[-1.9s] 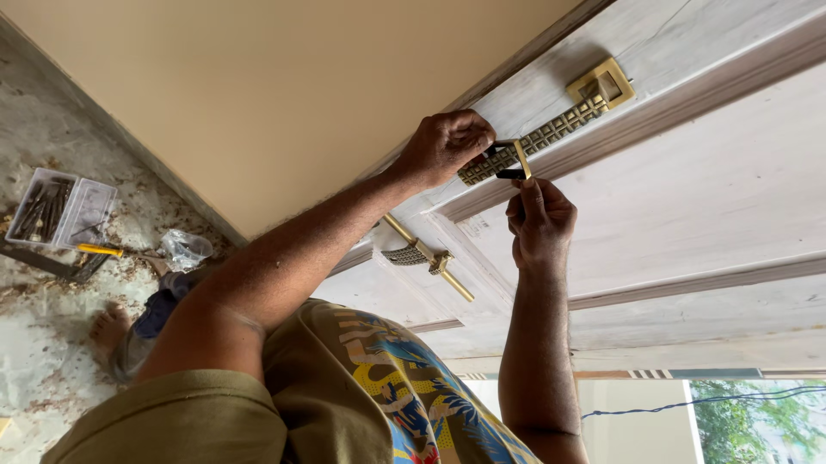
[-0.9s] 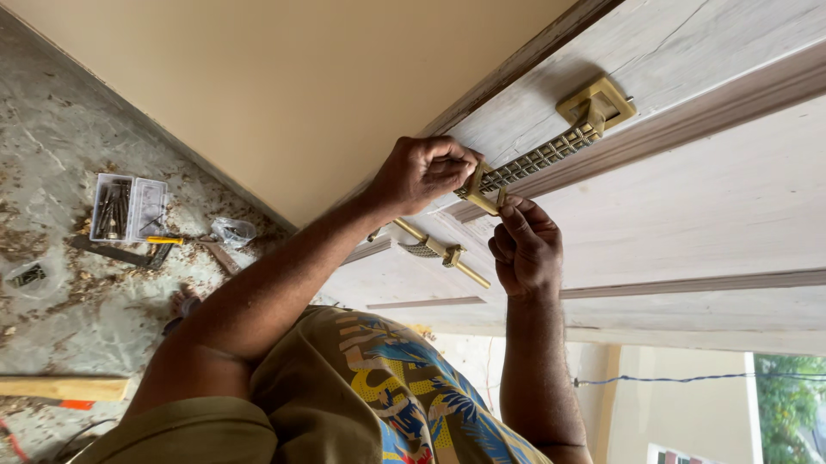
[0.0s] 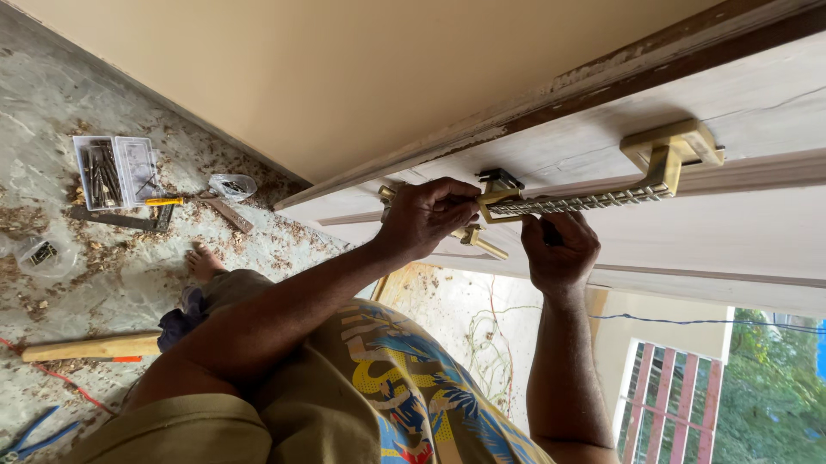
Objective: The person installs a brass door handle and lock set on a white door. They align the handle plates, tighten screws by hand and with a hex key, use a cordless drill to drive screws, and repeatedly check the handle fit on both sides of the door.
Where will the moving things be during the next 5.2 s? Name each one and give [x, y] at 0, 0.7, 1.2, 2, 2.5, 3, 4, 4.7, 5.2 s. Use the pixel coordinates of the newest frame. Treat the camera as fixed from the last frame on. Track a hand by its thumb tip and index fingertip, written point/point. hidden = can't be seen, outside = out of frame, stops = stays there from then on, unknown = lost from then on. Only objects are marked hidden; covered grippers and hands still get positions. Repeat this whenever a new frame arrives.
square brass cover plate: [501, 206] [491, 204] [493, 201] [492, 200] [493, 192] [490, 193] [488, 206] [490, 223] [484, 227]
left hand: [471, 211]/[475, 197] [467, 207]/[472, 198] [467, 213]/[469, 206] [461, 213]/[460, 209] [474, 192]/[441, 127] [492, 202]/[478, 125] [446, 231]/[449, 211] [456, 235]/[457, 228] [444, 230]/[458, 226]
right hand: [529, 220]/[537, 219] [523, 217]/[525, 203] [515, 214]/[526, 204] [508, 217]/[520, 208] [506, 215]/[517, 207] [507, 217]/[519, 207] [505, 226]/[520, 216] [510, 237]/[514, 227] [510, 239]/[514, 229]

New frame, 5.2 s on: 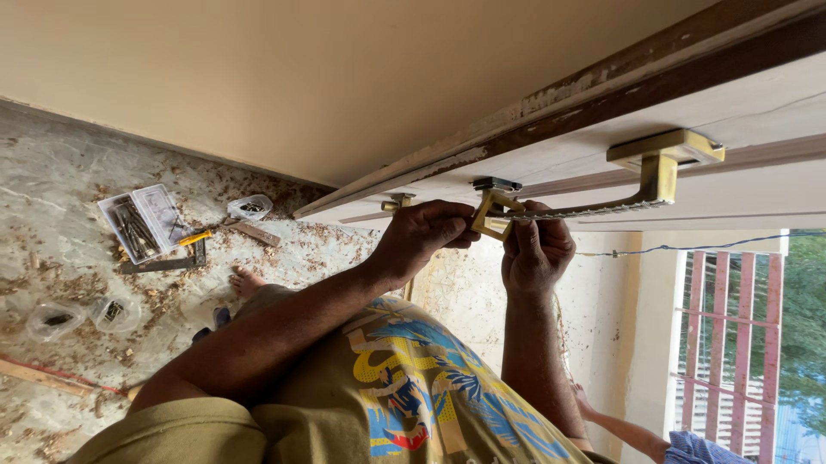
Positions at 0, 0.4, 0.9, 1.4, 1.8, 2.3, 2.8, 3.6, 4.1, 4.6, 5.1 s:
square brass cover plate: [497, 214] [489, 214] [490, 217] [543, 214] [619, 190] [638, 162] [636, 173] stops
small hex key: hidden hidden hidden hidden hidden hidden hidden hidden [351, 310] [347, 325] [343, 340]
left hand: [458, 223]/[471, 213] [456, 228]/[462, 214] [446, 219]/[455, 204] [480, 203]/[486, 181] [534, 162]/[527, 147] [548, 141]/[524, 134] [330, 183]/[334, 178] [344, 304]/[345, 301] [346, 322]/[341, 314] [338, 321]/[333, 316] [304, 357]/[312, 340]
right hand: [526, 216]/[528, 204] [518, 214]/[513, 207] [495, 231]/[511, 207] [522, 206]/[525, 187] [559, 187]/[554, 176] [569, 166]/[567, 155] [459, 230]/[457, 220] [349, 300]/[330, 287] [363, 317]/[351, 304] [350, 321]/[340, 314] [331, 363]/[325, 351]

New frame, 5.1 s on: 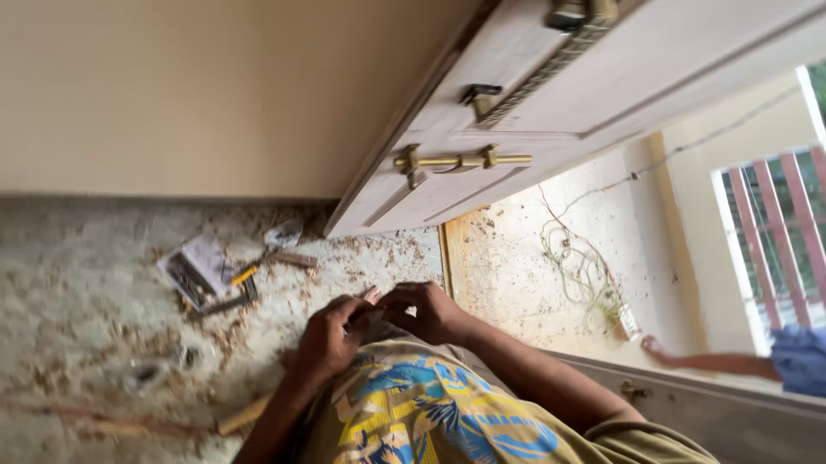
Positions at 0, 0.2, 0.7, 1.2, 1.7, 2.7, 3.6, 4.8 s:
square brass cover plate: [574, 13] [574, 13] [574, 13] [574, 13] [574, 13] [574, 13] [574, 7] [555, 56]
small hex key: [393, 298] [393, 303] [400, 261] [408, 217] [415, 208] [477, 177] [605, 10] [603, 45]
left hand: [363, 319]/[366, 303] [385, 309]/[387, 299] [380, 245]/[382, 241] [405, 219]/[404, 212] [404, 207]/[397, 203] [468, 170]/[465, 168] [513, 36]/[516, 14] [519, 60]/[521, 40]
right hand: [388, 317]/[380, 307] [401, 317]/[398, 306] [407, 252]/[398, 240] [418, 228]/[414, 219] [430, 218]/[424, 212] [488, 190]/[486, 190] [597, 57]/[602, 30] [561, 76]/[580, 59]

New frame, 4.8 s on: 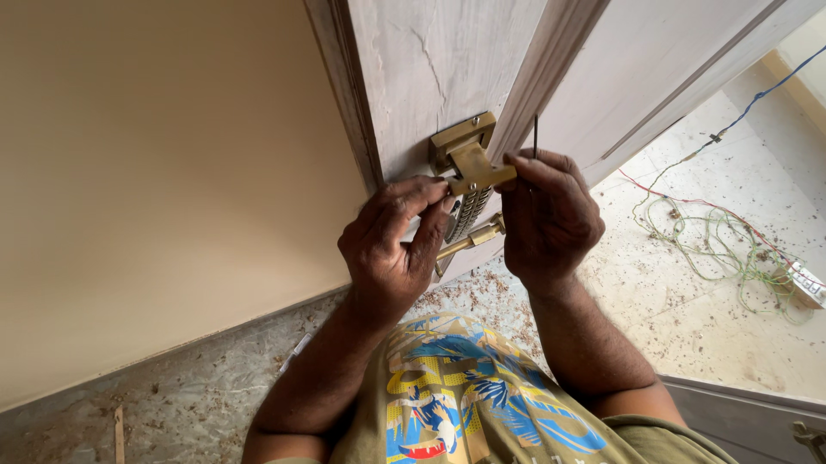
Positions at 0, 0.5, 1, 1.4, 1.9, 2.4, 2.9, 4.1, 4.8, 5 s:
square brass cover plate: [480, 182] [481, 212] [473, 214] [483, 203] [471, 159] [469, 147] stops
small hex key: [536, 137] [535, 189] [528, 206] [522, 167] [516, 126] hidden hidden hidden hidden hidden
left hand: [446, 200]/[437, 188] [467, 253]/[449, 234] [460, 252]/[446, 239] [459, 218]/[440, 207] [446, 175]/[425, 172] [467, 271]/[438, 248] [399, 345]/[386, 334] outside outside outside
right hand: [507, 177]/[515, 162] [510, 216]/[518, 209] [496, 235]/[506, 214] [507, 198]/[513, 180] [500, 155]/[508, 137] [526, 241]/[525, 226] [414, 320]/[411, 318] [447, 447]/[441, 448] [505, 413]/[499, 410] outside/[518, 458]

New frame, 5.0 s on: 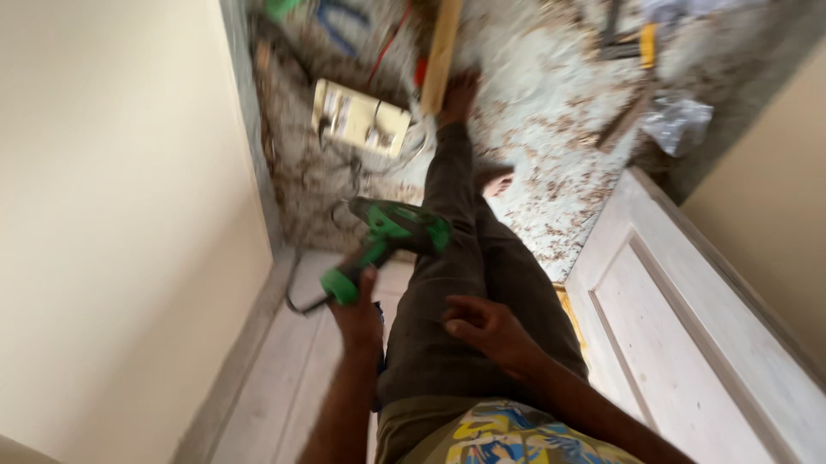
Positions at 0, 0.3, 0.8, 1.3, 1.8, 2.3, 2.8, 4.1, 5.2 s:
green and black drill driver: [391, 232] [628, 304] outside outside outside outside outside outside outside
left hand: [372, 268]/[356, 253] [546, 383]/[531, 310] outside outside outside outside outside outside outside
right hand: [450, 324]/[447, 300] [668, 400]/[608, 326] outside outside outside outside outside outside outside

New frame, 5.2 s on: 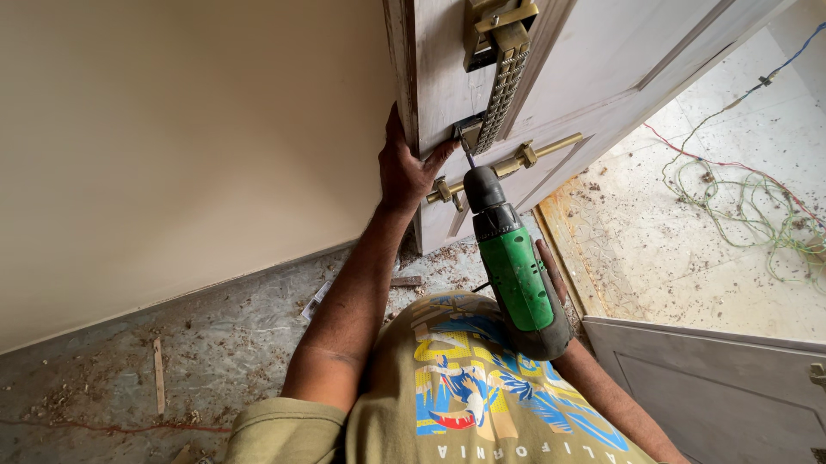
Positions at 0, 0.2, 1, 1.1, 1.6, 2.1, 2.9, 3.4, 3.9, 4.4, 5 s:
green and black drill driver: [515, 267] [516, 268] [518, 261] [519, 262] [528, 259] [523, 256] [508, 260] [511, 263] [481, 291] [341, 342] [427, 458]
left hand: [456, 145]/[400, 101] [458, 145]/[393, 103] [462, 136]/[463, 125] [462, 136]/[463, 126] [455, 136]/[398, 103] [455, 133]/[391, 92] [458, 139]/[396, 92] [458, 141]/[396, 95] [378, 225]/[397, 225] [311, 314]/[315, 312] [422, 422]/[408, 444]
right hand: [503, 286]/[534, 241] [504, 285]/[537, 242] [508, 285]/[510, 265] [510, 284]/[514, 265] [509, 287]/[511, 264] [505, 288]/[508, 261] [494, 291]/[500, 264] [496, 289]/[510, 252] [491, 319]/[487, 263] [406, 334]/[378, 302] [511, 353]/[485, 336]

